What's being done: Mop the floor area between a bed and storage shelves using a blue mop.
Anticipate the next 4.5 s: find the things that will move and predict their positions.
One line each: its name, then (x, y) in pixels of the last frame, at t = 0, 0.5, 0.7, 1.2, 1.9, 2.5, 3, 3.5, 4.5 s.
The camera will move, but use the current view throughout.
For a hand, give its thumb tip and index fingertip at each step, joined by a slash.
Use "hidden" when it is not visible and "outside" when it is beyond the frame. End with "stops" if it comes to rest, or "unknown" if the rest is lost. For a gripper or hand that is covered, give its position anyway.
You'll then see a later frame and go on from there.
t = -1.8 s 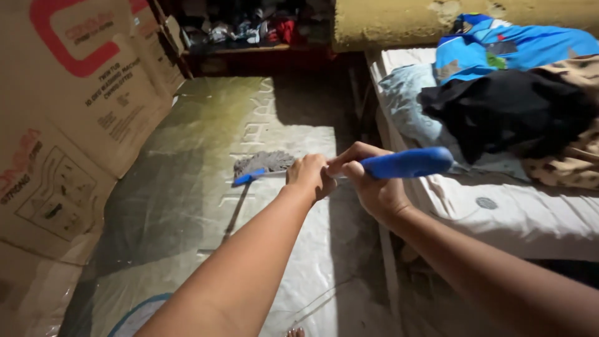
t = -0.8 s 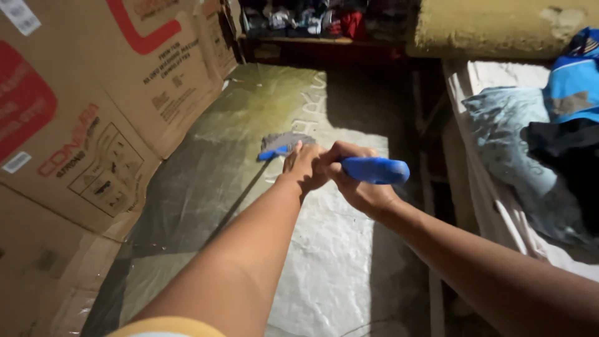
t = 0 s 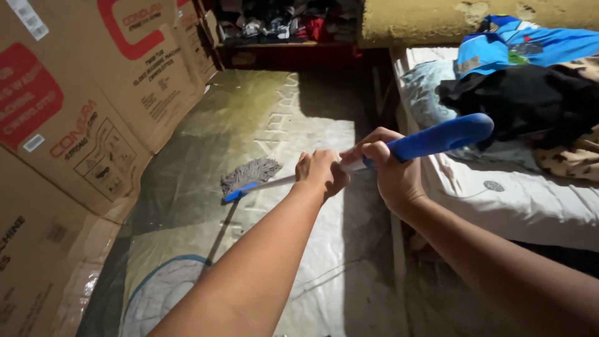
blue-handled mop with gray string head: (345, 166) (263, 132) (237, 113) (225, 105) (259, 124) (204, 120) (166, 99) (186, 129) (189, 156)
left hand: (338, 171)/(336, 172) (269, 136)/(270, 139) (245, 118)/(248, 121) (239, 109)/(241, 113) (261, 134)/(264, 129) (212, 123)/(213, 129) (182, 102)/(180, 108) (202, 135)/(201, 137) (193, 160)/(199, 158)
right hand: (368, 145)/(359, 153) (264, 121)/(260, 126) (231, 100)/(232, 105) (218, 95)/(217, 98) (262, 97)/(256, 108) (194, 104)/(197, 110) (157, 90)/(156, 92) (170, 118)/(170, 121) (180, 144)/(176, 146)

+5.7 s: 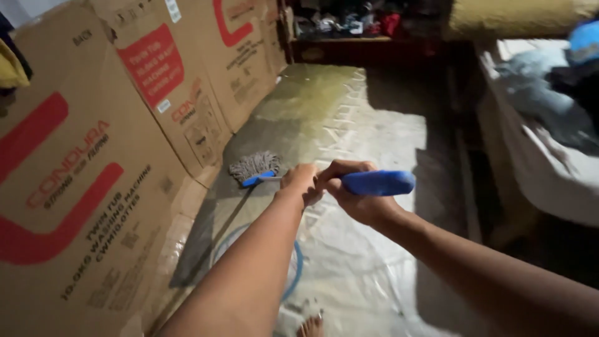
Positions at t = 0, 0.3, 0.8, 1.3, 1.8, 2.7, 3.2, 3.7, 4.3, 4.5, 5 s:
blue-handled mop with gray string head: (319, 181) (358, 225) (299, 200) (267, 158) (314, 204) (328, 236) (317, 166) (338, 202) (431, 329) (446, 313) (404, 224)
left hand: (322, 186)/(317, 181) (345, 234)/(345, 221) (296, 201)/(300, 198) (282, 159)/(279, 162) (323, 197)/(321, 201) (342, 230)/(345, 227) (326, 174)/(326, 169) (350, 205)/(350, 199) (421, 297)/(431, 286) (430, 285)/(440, 274) (402, 222)/(407, 219)
right hand: (327, 181)/(322, 185) (383, 231)/(371, 236) (302, 199)/(300, 203) (259, 156)/(259, 158) (315, 214)/(308, 211) (328, 250)/(325, 252) (313, 171)/(310, 170) (340, 214)/(332, 215) outside outside (424, 242)/(420, 245)

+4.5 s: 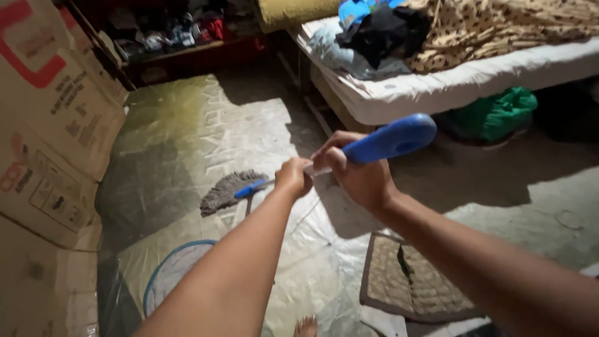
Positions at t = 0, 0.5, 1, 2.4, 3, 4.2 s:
blue-handled mop with gray string head: (313, 168) (275, 141) (257, 133) (336, 133) (303, 101) (368, 161)
left hand: (310, 174)/(314, 166) (281, 152)/(284, 148) (270, 148)/(266, 140) (343, 144)/(344, 137) (311, 117)/(311, 109) (368, 167)/(368, 159)
right hand: (327, 150)/(320, 160) (276, 126)/(276, 130) (255, 119)/(252, 121) (347, 117)/(342, 120) (304, 92)/(301, 92) (381, 154)/(378, 158)

